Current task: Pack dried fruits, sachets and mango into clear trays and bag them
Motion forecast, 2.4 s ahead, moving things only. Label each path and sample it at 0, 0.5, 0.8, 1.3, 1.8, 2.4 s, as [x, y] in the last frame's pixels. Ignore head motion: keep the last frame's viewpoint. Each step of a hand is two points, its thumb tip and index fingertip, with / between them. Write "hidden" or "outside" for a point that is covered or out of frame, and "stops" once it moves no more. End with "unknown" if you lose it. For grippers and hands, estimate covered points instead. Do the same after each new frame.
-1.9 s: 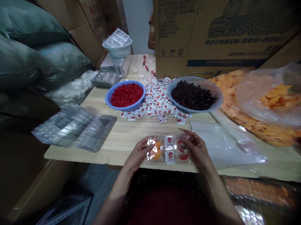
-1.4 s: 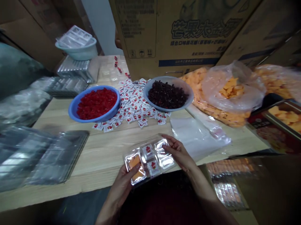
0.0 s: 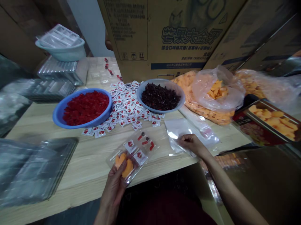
clear tray prefilled with fruit and sachets: [134, 154] [158, 150] [165, 156] [168, 153] [177, 145] [186, 143]
clear plastic bag: [184, 134] [187, 135] [189, 138] [188, 141] [184, 142] [186, 143]
left hand: [129, 162]/[126, 154] [156, 155]/[152, 149] [162, 163]/[156, 154] [164, 156]/[160, 149] [169, 154]/[166, 147] [173, 157]/[167, 153]
right hand: [178, 140]/[183, 146] [182, 140]/[184, 144] [181, 140]/[181, 142] [175, 144]/[174, 148] [174, 158]/[173, 162] [173, 167]/[171, 160]

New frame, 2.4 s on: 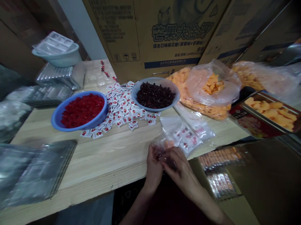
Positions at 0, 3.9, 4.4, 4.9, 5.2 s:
left hand: [167, 155]/[160, 151] outside outside outside outside

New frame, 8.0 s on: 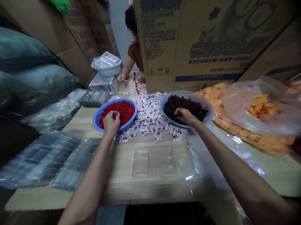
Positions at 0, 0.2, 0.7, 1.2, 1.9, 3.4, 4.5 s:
left hand: [118, 115]/[118, 113] [137, 125]/[137, 123] [166, 147]/[168, 146] [136, 132]/[137, 128] [123, 113]/[122, 114] [123, 120]/[119, 119] [120, 118]/[118, 116]
right hand: [179, 118]/[177, 117] [176, 118]/[177, 117] [183, 115]/[182, 115] [167, 150]/[166, 154] [195, 114]/[193, 113] [188, 151]/[183, 149] [181, 164]/[175, 158]

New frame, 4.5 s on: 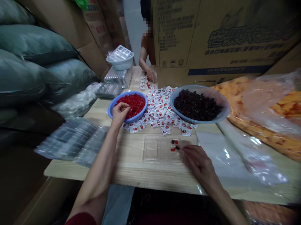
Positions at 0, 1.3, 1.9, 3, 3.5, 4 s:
white and red sachet: hidden hidden [192, 134] [164, 159] stops
white and red sachet: hidden hidden hidden [168, 125] [163, 144] [164, 145]
left hand: [131, 108]/[129, 107] [159, 144]/[162, 142] [177, 131]/[179, 132] [163, 133]/[172, 128] [161, 146]/[164, 142] [164, 147]/[164, 143]
right hand: [188, 156]/[182, 150] [180, 161]/[175, 155] [198, 138]/[194, 138] [171, 160]/[165, 153] [166, 162]/[162, 160] [166, 166]/[161, 162]

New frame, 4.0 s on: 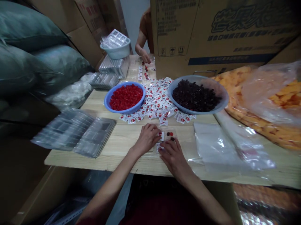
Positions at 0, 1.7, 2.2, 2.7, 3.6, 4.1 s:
orange mango slice: hidden hidden hidden outside [141, 131] [144, 139]
left hand: [161, 138]/[161, 134] [127, 136]/[128, 131] [128, 135]/[130, 130] [138, 130]/[140, 127] [139, 129]/[137, 128] [143, 135]/[143, 132]

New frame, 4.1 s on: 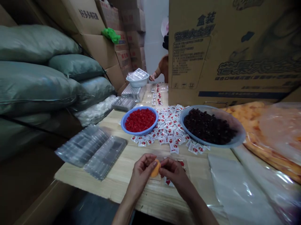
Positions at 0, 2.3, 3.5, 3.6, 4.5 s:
orange mango slice: hidden hidden [155, 167] [154, 168] [153, 181]
left hand: [156, 163]/[155, 159] [156, 164]/[158, 160] [142, 168]/[144, 165] [145, 169]/[148, 165] [117, 157]/[116, 157]

